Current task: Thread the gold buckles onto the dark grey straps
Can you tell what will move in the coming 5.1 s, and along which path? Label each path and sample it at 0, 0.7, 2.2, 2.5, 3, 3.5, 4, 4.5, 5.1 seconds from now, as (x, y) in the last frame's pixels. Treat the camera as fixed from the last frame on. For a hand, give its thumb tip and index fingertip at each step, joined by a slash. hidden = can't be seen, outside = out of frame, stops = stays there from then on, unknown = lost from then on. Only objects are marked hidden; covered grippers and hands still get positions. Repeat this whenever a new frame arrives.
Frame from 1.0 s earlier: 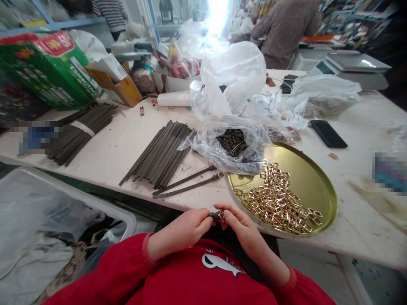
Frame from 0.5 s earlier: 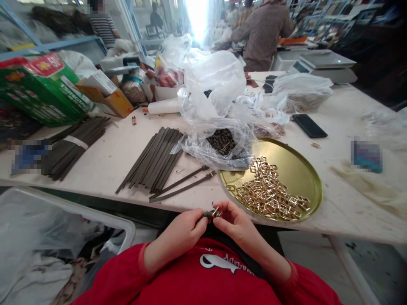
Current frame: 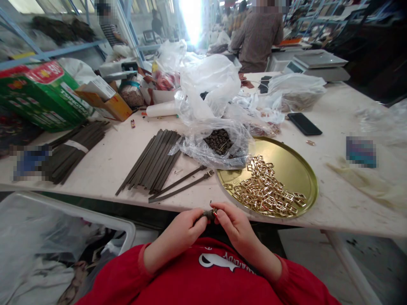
dark grey strap with gold buckle: (209, 216) (204, 212) (208, 212) (205, 215) (206, 229) (201, 222) (201, 211) (202, 214) (197, 196)
left hand: (206, 219)/(209, 226) (202, 216)/(208, 224) (205, 218)/(204, 229) (202, 221)/(201, 232) (199, 235)/(199, 246) (199, 226)/(199, 237) (201, 216)/(201, 225) (202, 218)/(204, 230) (186, 198)/(185, 203)
right hand: (218, 212)/(210, 208) (218, 199)/(215, 208) (206, 219)/(208, 206) (206, 218)/(205, 214) (206, 235)/(203, 232) (207, 222)/(204, 216) (205, 212)/(204, 200) (209, 202)/(208, 213) (212, 194)/(212, 189)

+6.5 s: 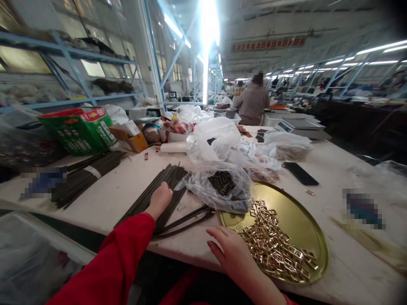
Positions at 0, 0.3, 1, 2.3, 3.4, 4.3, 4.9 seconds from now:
dark grey strap: hidden (197, 210) (198, 203) (188, 231) (192, 246) (189, 263) (188, 261)
small dark keeper loop: hidden hidden hidden hidden (214, 216) (205, 239) (209, 237)
left hand: (168, 188)/(167, 188) (181, 220)/(185, 217) (195, 211)/(199, 213) (197, 220)/(203, 219) (205, 234)/(209, 230) (202, 248)/(203, 245) (199, 250)/(201, 246)
right hand: (211, 241)/(206, 234) (231, 211)/(226, 206) (227, 168)/(226, 167) (221, 190)/(221, 189) (212, 215)/(219, 226) (209, 240)/(208, 238) (214, 237)/(217, 253)

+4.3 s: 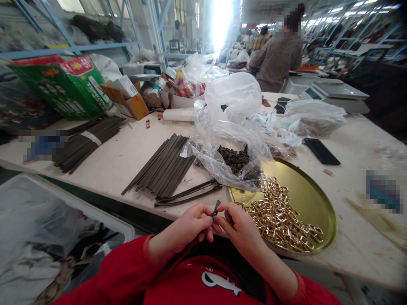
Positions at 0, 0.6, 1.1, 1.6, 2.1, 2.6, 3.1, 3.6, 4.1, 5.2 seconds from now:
dark grey strap: (198, 234) (197, 232) (201, 224) (202, 235) (198, 225) (204, 228) (206, 223) (205, 227) (215, 233) (220, 213)
small dark keeper loop: (215, 213) (218, 211) (221, 209) (220, 211) (224, 217) (226, 214) (222, 207) (221, 217) (225, 228) (225, 211)
left hand: (212, 222)/(213, 219) (208, 223)/(210, 219) (210, 215)/(214, 212) (213, 224)/(216, 222) (206, 217)/(205, 227) (211, 224)/(212, 234) (213, 217)/(215, 224) (208, 223)/(204, 234) (219, 236)/(221, 234) (226, 214)/(223, 226)
right hand: (219, 214)/(218, 212) (226, 213)/(228, 227) (221, 202)/(226, 217) (220, 204)/(225, 218) (225, 218)/(220, 209) (223, 217)/(222, 211) (225, 206)/(226, 210) (225, 217)/(225, 213) (225, 229)/(225, 222) (257, 200)/(262, 205)

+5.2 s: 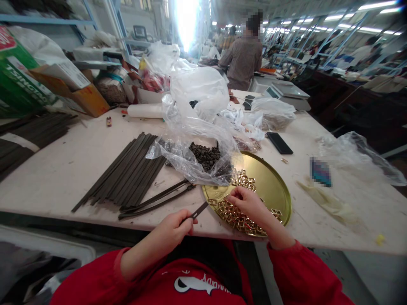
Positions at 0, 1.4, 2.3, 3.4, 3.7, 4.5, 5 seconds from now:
dark grey strap: (189, 219) (184, 221) (182, 230) (183, 230) (183, 230) (185, 229) (186, 224)
gold buckle: (227, 199) (194, 213) (191, 223) (190, 227) (190, 229) (190, 228) (189, 225)
left hand: (196, 219)/(193, 231) (192, 217)/(191, 225) (190, 231)/(192, 232) (194, 227)/(190, 228) (196, 232)/(191, 229) (188, 229)/(184, 232) (189, 226)/(184, 228)
right hand: (227, 197)/(232, 201) (195, 216)/(197, 216) (196, 225)/(198, 219) (193, 223)/(191, 219) (192, 226)/(192, 221) (195, 232)/(190, 227) (193, 225)/(194, 226)

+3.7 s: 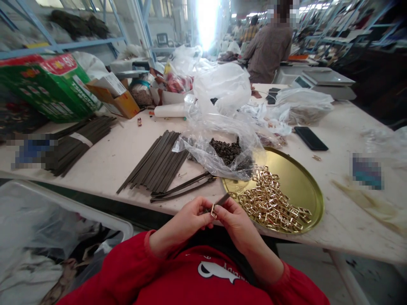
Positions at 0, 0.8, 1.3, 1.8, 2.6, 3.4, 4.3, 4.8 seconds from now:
left hand: (219, 214)/(214, 211) (211, 212)/(207, 214) (212, 210)/(208, 211) (212, 210)/(212, 209) (219, 217)/(214, 208) (216, 201)/(210, 207) (216, 218)/(217, 212) (212, 206)/(213, 213)
right hand: (215, 208)/(215, 205) (219, 212)/(214, 207) (216, 208)/(216, 209) (217, 212)/(213, 209) (224, 212)/(220, 205) (219, 206)/(214, 201) (219, 218)/(219, 218) (216, 214)/(220, 212)

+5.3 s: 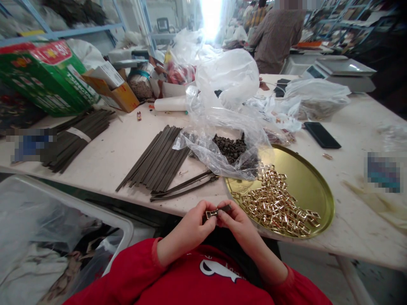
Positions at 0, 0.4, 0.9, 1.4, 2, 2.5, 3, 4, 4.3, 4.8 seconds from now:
gold buckle: (211, 214) (213, 213) (215, 215) (216, 210) (214, 214) (216, 217) (216, 216) (214, 214) (214, 213) (218, 211)
right hand: (219, 212)/(220, 210) (221, 209)/(221, 212) (221, 210)/(220, 213) (222, 214)/(217, 210) (218, 220)/(217, 218) (220, 222)/(222, 227) (220, 221)/(217, 218) (219, 215)/(216, 214) (219, 219)/(215, 212) (223, 220)/(222, 212)

